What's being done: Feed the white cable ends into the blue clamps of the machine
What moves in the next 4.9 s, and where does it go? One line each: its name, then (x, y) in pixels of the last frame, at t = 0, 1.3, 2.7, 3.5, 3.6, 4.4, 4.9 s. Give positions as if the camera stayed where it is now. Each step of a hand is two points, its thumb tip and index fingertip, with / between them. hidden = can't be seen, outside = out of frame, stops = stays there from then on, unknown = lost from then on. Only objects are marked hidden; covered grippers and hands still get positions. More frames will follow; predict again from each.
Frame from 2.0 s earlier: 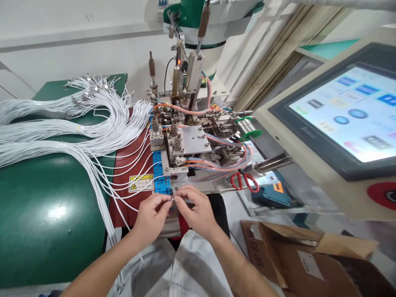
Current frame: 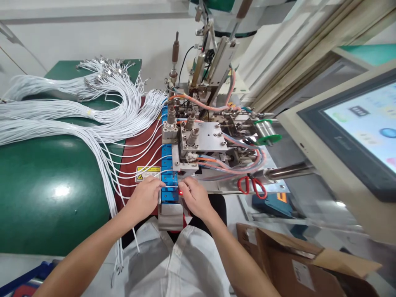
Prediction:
white cable: (127, 197) (137, 189) stops
white cable: hidden (126, 210) (138, 192) (138, 192) (138, 192) (140, 191) (140, 194)
left hand: (157, 186)/(166, 188) (147, 244)/(148, 250) (178, 196)/(180, 196) (176, 194)/(178, 195) (177, 195)/(178, 195) (178, 194)/(179, 196) (182, 196)/(180, 197)
right hand: (181, 182)/(181, 190) (207, 185)/(199, 197) (188, 197)/(186, 197) (190, 193)/(186, 193) (185, 195)/(183, 196) (184, 194)/(183, 196) (185, 197)/(182, 200)

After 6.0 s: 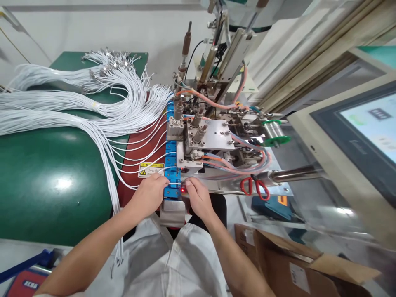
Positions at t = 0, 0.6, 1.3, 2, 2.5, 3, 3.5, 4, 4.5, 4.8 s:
white cable: (132, 187) (133, 187) (138, 179) stops
white cable: hidden hidden hidden (135, 195) (145, 197) (146, 196) (146, 193) (147, 191) stops
bunch of white cables: (111, 181) (111, 181) (112, 187) (120, 178) (126, 183) (124, 181) (121, 180) stops
left hand: (164, 183)/(170, 187) (161, 186)/(169, 188) (159, 218)/(159, 221) (160, 225)/(152, 232) (182, 204)/(188, 203) (186, 203)/(188, 199) (182, 197)/(184, 199) (179, 196)/(182, 198) (182, 204)/(183, 215) (180, 195)/(183, 198)
right hand: (187, 181)/(185, 188) (185, 179)/(188, 190) (212, 185)/(202, 196) (210, 191)/(201, 203) (197, 203)/(194, 201) (194, 196)/(192, 201) (191, 195)/(189, 197) (189, 193)/(187, 197) (193, 206)/(191, 209) (191, 195)/(190, 201)

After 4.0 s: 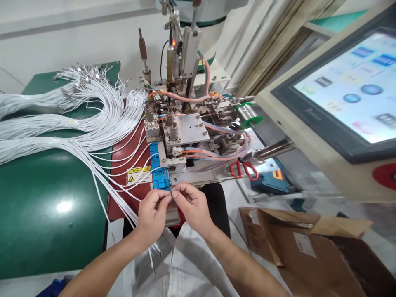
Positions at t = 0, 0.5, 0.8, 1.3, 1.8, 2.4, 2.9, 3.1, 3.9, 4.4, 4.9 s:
white cable: (134, 199) (134, 200) (133, 198) (134, 197) (126, 200) stops
left hand: (167, 197)/(171, 198) (171, 204)/(174, 214) (167, 195)/(171, 198) (168, 195)/(172, 186) (162, 193)/(163, 186) (155, 185)/(159, 188) (155, 186)/(160, 188) (155, 186)/(160, 187) (155, 185)/(159, 187) (162, 188)/(166, 186) (160, 188)/(164, 184)
right hand: (174, 192)/(174, 196) (181, 203)/(179, 207) (176, 194)/(175, 199) (176, 192)/(175, 195) (177, 185)/(176, 191) (174, 181)/(175, 187) (173, 178)/(176, 189) (173, 178)/(176, 188) (172, 177)/(177, 188) (203, 171)/(201, 179) (239, 174)/(244, 169)

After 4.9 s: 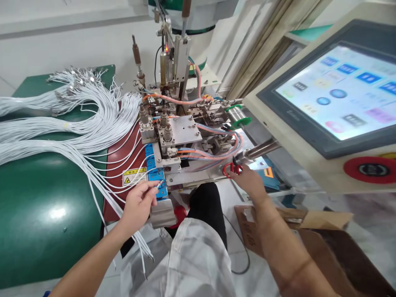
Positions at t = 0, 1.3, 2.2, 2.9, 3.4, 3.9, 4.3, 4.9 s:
red-handled scissors: (233, 168) (176, 197) (240, 175) (227, 168) (233, 169) stops
left hand: (156, 189)/(159, 184) (158, 194)/(162, 194) (157, 188)/(159, 185) (157, 189)/(158, 186) (159, 193)/(164, 190) (160, 193)/(164, 184) (161, 193)/(166, 183) (157, 192)/(162, 182)
right hand: (231, 173)/(236, 168) (177, 200)/(169, 186) (239, 179)/(242, 175) (234, 166)/(233, 167) (170, 188)/(169, 190) (166, 188)/(168, 192) (168, 186)/(169, 191) (171, 185)/(170, 189)

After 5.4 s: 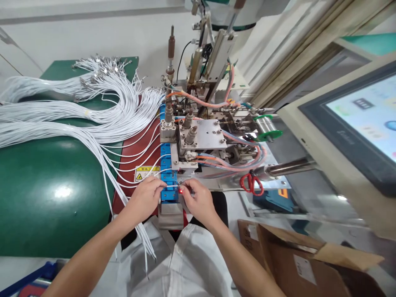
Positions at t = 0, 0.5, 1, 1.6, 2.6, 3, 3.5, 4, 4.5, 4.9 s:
white cable: (129, 197) (129, 197) (129, 197) (130, 197) (129, 197) (127, 195) (133, 189) stops
white cable: hidden hidden hidden hidden hidden hidden (123, 199) (133, 199) (141, 203) (140, 201)
left hand: (160, 186)/(167, 187) (160, 186)/(167, 188) (158, 187)/(165, 187) (158, 190)/(165, 187) (158, 189)/(175, 185) (157, 192)/(165, 188) (139, 228)/(140, 231) (166, 207)/(170, 205) (183, 205)/(186, 208) (185, 205)/(181, 208)
right hand: (183, 186)/(182, 190) (183, 184)/(182, 191) (182, 180)/(185, 192) (187, 181)/(186, 192) (181, 179)/(184, 190) (191, 180)/(190, 192) (204, 182)/(201, 194) (212, 201)/(196, 200) (191, 199)/(192, 209) (196, 192)/(187, 199)

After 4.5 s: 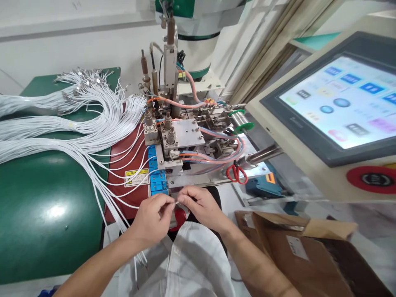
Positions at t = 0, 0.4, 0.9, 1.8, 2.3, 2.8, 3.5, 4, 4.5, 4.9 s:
left hand: (171, 203)/(174, 205) (173, 202)/(171, 206) (167, 197)/(171, 200) (168, 196)/(170, 198) (167, 198)/(169, 204) (167, 199)/(170, 205) (167, 196)/(171, 201) (169, 200)/(169, 210) (168, 201)/(173, 202) (165, 196)/(167, 192)
right hand: (178, 196)/(180, 205) (181, 188)/(175, 197) (178, 191)/(174, 195) (174, 193)/(174, 197) (173, 195)/(174, 198) (175, 194)/(175, 199) (173, 194)/(173, 196) (175, 198)/(174, 201) (176, 197)/(175, 201) (175, 192)/(173, 197)

